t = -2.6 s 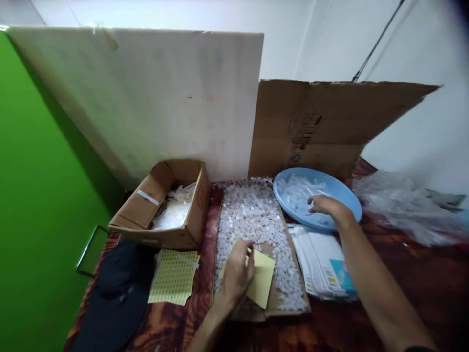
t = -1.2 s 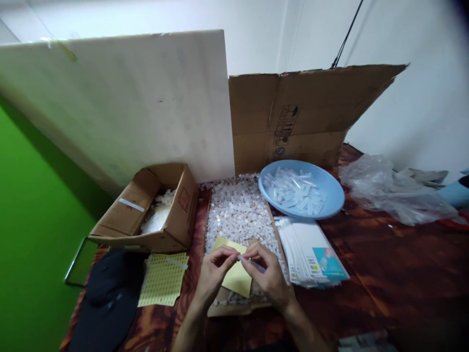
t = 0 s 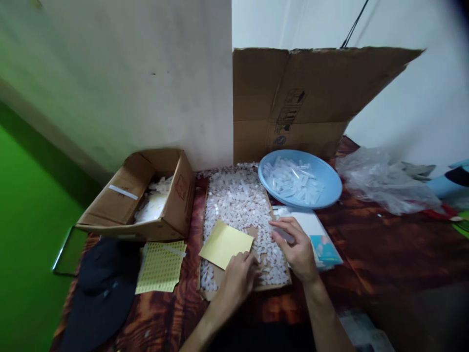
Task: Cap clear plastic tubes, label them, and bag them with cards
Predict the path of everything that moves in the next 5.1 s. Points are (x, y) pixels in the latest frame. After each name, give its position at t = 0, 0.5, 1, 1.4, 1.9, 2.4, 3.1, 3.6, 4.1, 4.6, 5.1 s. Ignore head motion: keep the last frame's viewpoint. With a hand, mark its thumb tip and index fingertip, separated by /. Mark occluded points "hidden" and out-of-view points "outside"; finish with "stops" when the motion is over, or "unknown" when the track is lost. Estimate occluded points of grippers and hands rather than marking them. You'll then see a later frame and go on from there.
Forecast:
clear plastic tube: (284, 234) (260, 245) (244, 242) (241, 242) (235, 243) hidden hidden hidden hidden hidden hidden
clear plastic tube: hidden hidden hidden hidden hidden hidden hidden hidden (263, 227) (250, 233) (291, 225)
left hand: (256, 271)/(259, 268) (249, 248)/(252, 241) (239, 245)/(238, 233) (235, 240)/(237, 244) (230, 240)/(232, 239) (215, 237)/(212, 225) (271, 267)/(272, 270) (250, 246)/(252, 247) (229, 232)/(232, 232) (239, 229)/(238, 231) (260, 222)/(265, 216)
right hand: (275, 232)/(271, 225) (253, 245)/(255, 243) (250, 233)/(249, 243) (245, 239)/(244, 240) (239, 239)/(237, 248) (273, 185)/(272, 181) (289, 198)/(289, 195) (283, 195)/(285, 194) (256, 230)/(259, 226) (248, 237)/(252, 240) (292, 219)/(290, 221)

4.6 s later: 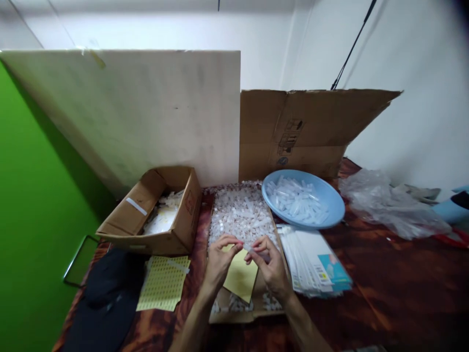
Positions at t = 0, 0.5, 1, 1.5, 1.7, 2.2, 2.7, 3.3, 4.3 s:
clear plastic tube: (254, 250) (305, 241) (304, 241) (259, 247) (257, 248) (259, 244) (237, 260) (240, 234) (257, 221)
left hand: (244, 245)/(243, 247) (264, 239)/(269, 234) (263, 240)/(265, 240) (235, 242)/(234, 239) (239, 245)/(237, 243) (244, 246)/(244, 239) (205, 236)/(213, 236) (191, 242)/(200, 239) (268, 288)/(273, 287)
right hand: (252, 253)/(256, 256) (295, 236)/(293, 239) (294, 243)/(292, 241) (252, 250)/(251, 249) (251, 251)/(251, 251) (255, 244)/(255, 243) (234, 265)/(236, 264) (246, 236)/(248, 228) (301, 204)/(296, 204)

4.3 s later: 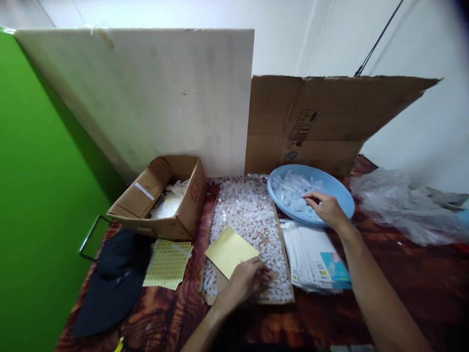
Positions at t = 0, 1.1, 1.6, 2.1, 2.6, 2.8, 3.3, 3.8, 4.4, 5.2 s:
clear plastic tube: (311, 199) (266, 246) (242, 258) (252, 241) (283, 252) (260, 245) (256, 240) (242, 247) (238, 252) hidden
left hand: (266, 276)/(271, 276) (242, 250)/(243, 247) (232, 256)/(229, 252) (245, 245)/(247, 236) (248, 227)/(251, 224) (245, 236)/(242, 233) (245, 241)/(248, 236) (222, 231)/(225, 223) (226, 232)/(230, 240) (276, 287)/(282, 279)
right hand: (307, 199)/(302, 198) (257, 247)/(259, 247) (235, 254)/(241, 261) (254, 247)/(257, 251) (274, 247)/(272, 241) (256, 244)/(257, 240) (255, 239)/(256, 235) (248, 246)/(248, 249) (241, 251)/(242, 257) (298, 202)/(300, 198)

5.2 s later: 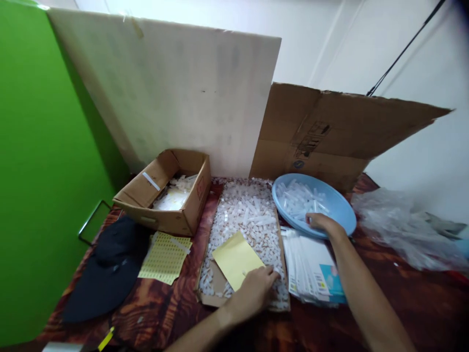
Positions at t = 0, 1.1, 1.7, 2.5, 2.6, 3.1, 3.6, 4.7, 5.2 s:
yellow label backing sheet: (239, 262) (239, 262) (239, 262) (239, 262) (239, 262) (239, 262) (243, 276) (238, 275) (238, 275)
clear plastic tube: hidden (252, 252) (243, 246) (249, 248) (249, 248) (272, 241) (278, 248) (258, 243) (248, 241)
left hand: (273, 292)/(279, 284) (229, 236)/(227, 227) (227, 231)/(226, 231) (245, 237)/(247, 241) (246, 238)/(248, 243) (239, 225)/(240, 226) (241, 234)/(243, 234) (245, 238)/(246, 240) (238, 237)/(242, 233)
right hand: (301, 210)/(303, 207) (244, 247)/(241, 241) (241, 245)/(235, 243) (251, 250)/(246, 252) (252, 249)/(246, 253) (265, 234)/(261, 233) (271, 240)/(267, 237) (258, 245)/(256, 244) (250, 240)/(246, 248)

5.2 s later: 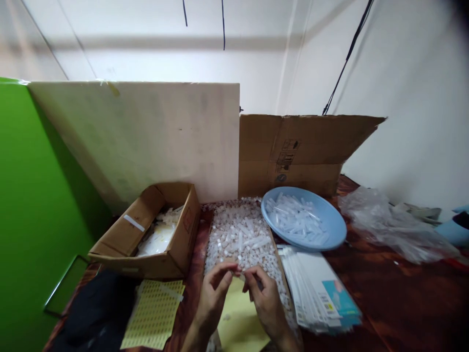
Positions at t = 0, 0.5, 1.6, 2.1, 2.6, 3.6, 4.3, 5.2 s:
clear plastic tube: (243, 275) (227, 280) (233, 282) (230, 273) (231, 280) hidden hidden hidden
clear plastic tube: hidden hidden hidden hidden hidden hidden (292, 230) (250, 265)
left hand: (230, 274)/(235, 267) (199, 257)/(202, 262) (208, 252)/(210, 264) (204, 252)/(207, 265) (210, 273)/(215, 279) (284, 330)/(291, 328) (239, 268)/(235, 264) (238, 267)/(233, 263)
right hand: (245, 273)/(242, 284) (234, 286)/(231, 284) (237, 273)/(234, 281) (229, 276)/(231, 276) (235, 271)/(237, 290) (290, 239)/(292, 238) (282, 230)/(278, 223) (251, 262)/(251, 265)

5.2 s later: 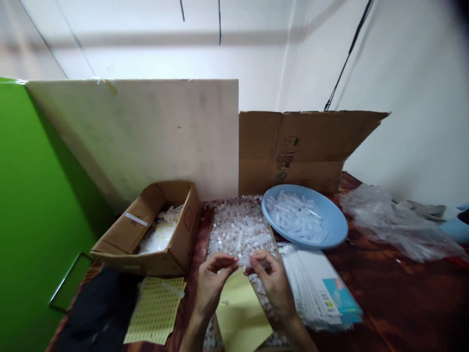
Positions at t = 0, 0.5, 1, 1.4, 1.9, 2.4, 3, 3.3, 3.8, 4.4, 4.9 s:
clear plastic tube: (251, 263) (249, 275) (250, 279) (259, 278) (268, 287) (272, 287) (255, 285) (248, 278) (233, 278) (232, 288) (240, 283)
left hand: (238, 264)/(234, 261) (239, 269)/(241, 267) (241, 273)/(245, 273) (247, 273)/(247, 270) (250, 267)/(254, 262) (248, 275)/(251, 269) (244, 288)/(247, 284) (236, 279)/(234, 271) (229, 278)/(229, 268) (214, 262)/(217, 271) (221, 257)/(223, 264)
right hand: (252, 260)/(252, 263) (248, 268)/(250, 277) (249, 274)/(249, 280) (250, 274)/(253, 277) (266, 284)/(264, 283) (268, 284)/(262, 280) (253, 277)/(250, 282) (246, 280)/(249, 275) (244, 272)/(238, 289) (237, 277)/(231, 286) (236, 283)/(239, 278)

